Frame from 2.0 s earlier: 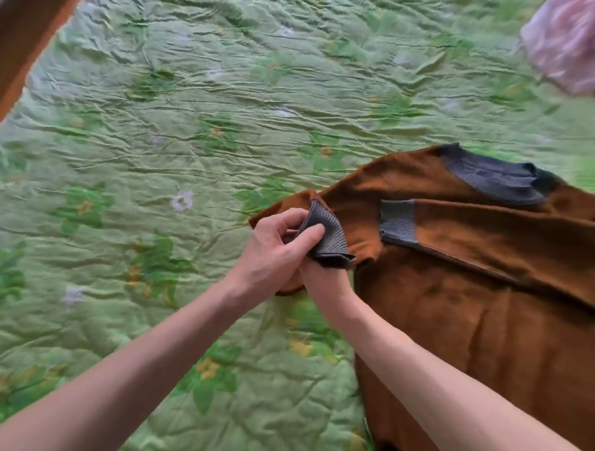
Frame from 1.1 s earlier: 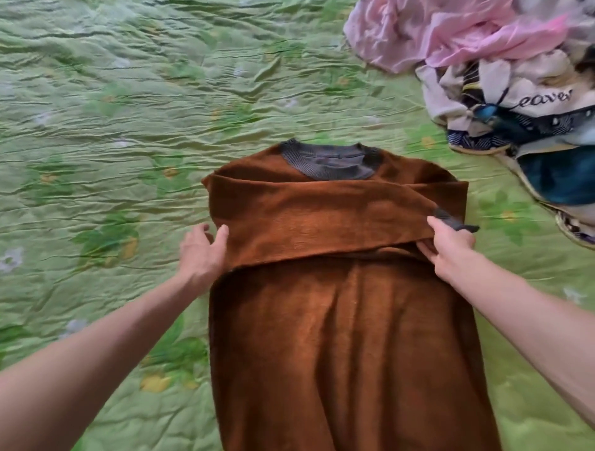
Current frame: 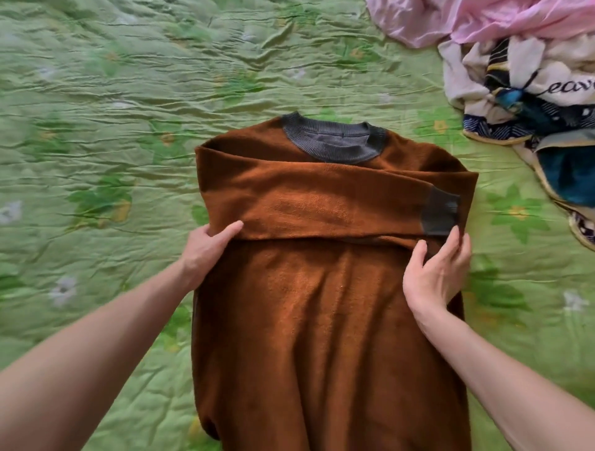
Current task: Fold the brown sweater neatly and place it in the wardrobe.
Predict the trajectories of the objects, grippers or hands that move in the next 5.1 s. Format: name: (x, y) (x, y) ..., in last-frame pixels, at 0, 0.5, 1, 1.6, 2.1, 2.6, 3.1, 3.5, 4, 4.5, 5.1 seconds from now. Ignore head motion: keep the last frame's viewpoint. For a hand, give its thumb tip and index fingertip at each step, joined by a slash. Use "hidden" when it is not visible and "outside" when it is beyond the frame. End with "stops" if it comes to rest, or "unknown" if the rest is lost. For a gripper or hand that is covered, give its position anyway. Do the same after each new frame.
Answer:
brown sweater with gray trim: (330, 279) (332, 312) (328, 318) (326, 342) (325, 336) (327, 337) (327, 327) (326, 330) (320, 314) (333, 267) (330, 258)
left hand: (242, 225)/(238, 228) (236, 374)/(236, 365) outside/(230, 446) outside outside outside/(178, 427) outside outside (151, 395)/(155, 409) (182, 267)/(184, 269) (262, 299)/(257, 272)
right hand: (424, 245)/(454, 234) (436, 361)/(464, 341) (446, 449)/(448, 448) outside outside outside outside outside (532, 411)/(520, 406) (482, 297)/(475, 301) (418, 302)/(414, 279)

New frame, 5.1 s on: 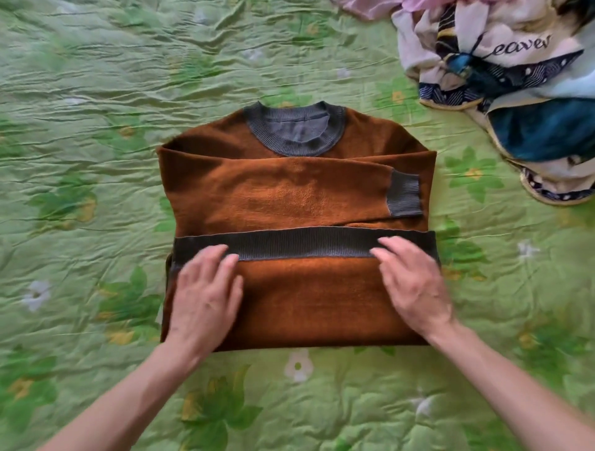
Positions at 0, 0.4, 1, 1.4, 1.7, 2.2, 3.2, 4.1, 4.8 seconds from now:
brown sweater with gray trim: (299, 232) (299, 232) (303, 237) (307, 240) (304, 230) (306, 253) (300, 250) (307, 253) (310, 271)
left hand: (237, 278)/(231, 253) (238, 294)/(234, 253) (228, 201)/(221, 170) (209, 149)/(212, 125) (189, 156)/(198, 144) (194, 171)/(191, 168) (233, 209)/(233, 185) (203, 355)/(207, 299) (165, 356)/(213, 324)
right hand: (384, 264)/(380, 244) (375, 274)/(381, 242) (374, 208)/(380, 183) (355, 137)/(362, 116) (381, 130)/(390, 128) (400, 173)/(399, 168) (356, 238)/(359, 204) (406, 343)/(402, 286) (459, 341)/(433, 311)

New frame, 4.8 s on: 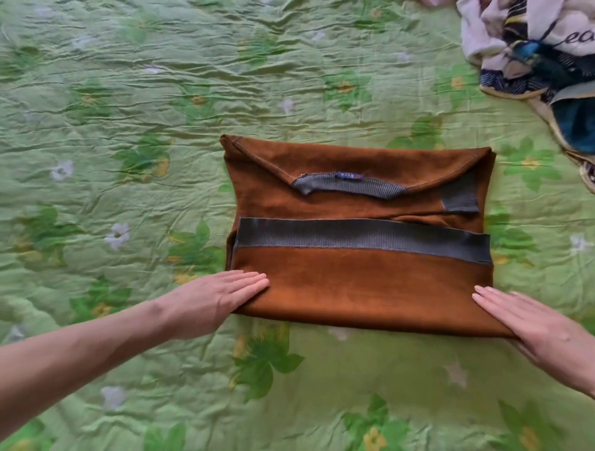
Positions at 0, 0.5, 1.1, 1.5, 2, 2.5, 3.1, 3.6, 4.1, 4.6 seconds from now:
brown sweater with gray trim: (361, 237) (367, 194) (357, 172) (353, 174) (352, 174) (352, 177) (358, 178) (337, 159) (299, 151) (273, 166)
left hand: (227, 296)/(269, 274) (215, 186)/(219, 189) (227, 125)/(221, 135) (241, 123)/(227, 126) (311, 180)/(299, 146) (282, 167)/(266, 136) (365, 194)/(368, 165) (399, 144)/(394, 130) (285, 146)/(285, 128) (235, 161)/(216, 139)
right hand: (503, 317)/(477, 288) (529, 197)/(523, 199) (479, 134)/(479, 149) (468, 138)/(480, 147) (369, 181)/(382, 147) (448, 160)/(481, 149) (459, 168)/(462, 175) (406, 142)/(409, 127) (348, 156)/(355, 131) (287, 177)/(305, 141)

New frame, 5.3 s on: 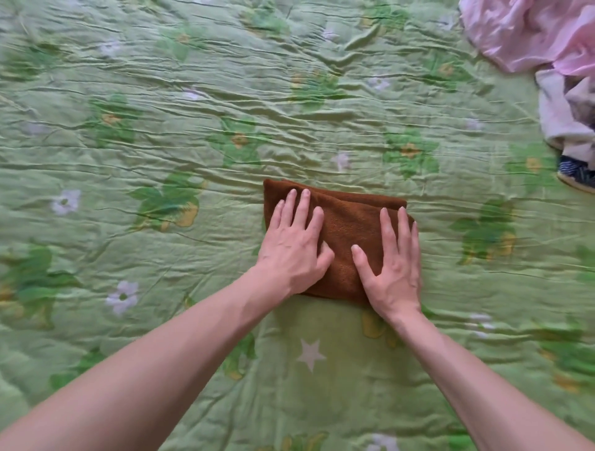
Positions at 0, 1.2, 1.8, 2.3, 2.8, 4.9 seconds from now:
brown sweater with gray trim: (339, 242) (335, 268) hidden hidden hidden hidden
left hand: (326, 242)/(316, 205) (303, 231)/(291, 241) unknown
right hand: (356, 248)/(387, 212) (383, 285)/(392, 262) unknown

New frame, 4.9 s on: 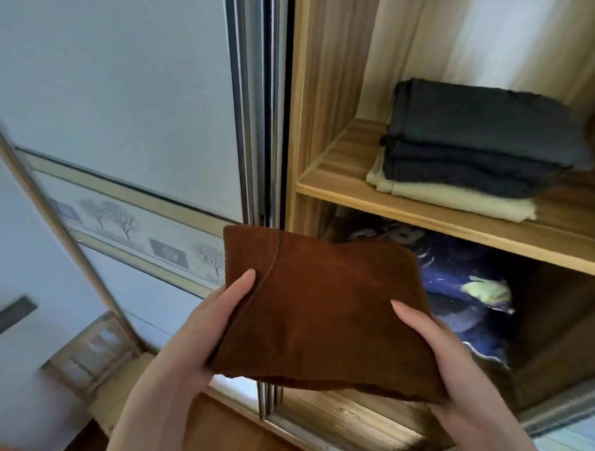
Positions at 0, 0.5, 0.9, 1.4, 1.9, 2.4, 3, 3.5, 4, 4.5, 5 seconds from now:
brown sweater with gray trim: (324, 312) (421, 219) (507, 49) (538, 33) (514, 60) (507, 75) stops
white sliding wardrobe door: (265, 130) (265, 130) (265, 130) (265, 130) (265, 130) (265, 130) (265, 130) (265, 130) (282, 43) (326, 40) (380, 51)
right hand: (387, 301)/(381, 296) (557, 210)/(484, 214) outside/(585, 51) outside outside (545, 48)/(529, 63) (509, 95)/(527, 57) (356, 121)/(381, 70) (341, 127)/(362, 65) (384, 116)/(441, 42) (373, 115)/(410, 55)

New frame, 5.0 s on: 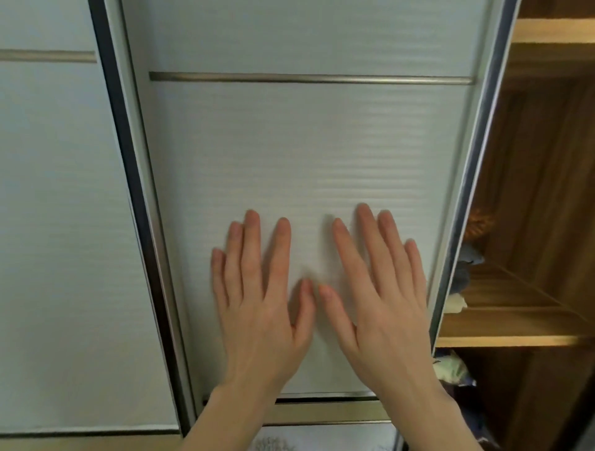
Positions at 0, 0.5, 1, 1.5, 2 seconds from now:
white sliding wardrobe door: (307, 209) (345, 209) (384, 213) (394, 222) (410, 222)
left hand: (296, 274)/(273, 225) (381, 282)/(371, 232) (350, 283)/(330, 238) (391, 290)/(379, 242) (382, 299)/(371, 247)
right hand: (327, 279)/(345, 221) (411, 268)/(440, 220) (459, 271)/(500, 224) (510, 266)/(553, 223) (489, 276)/(523, 231)

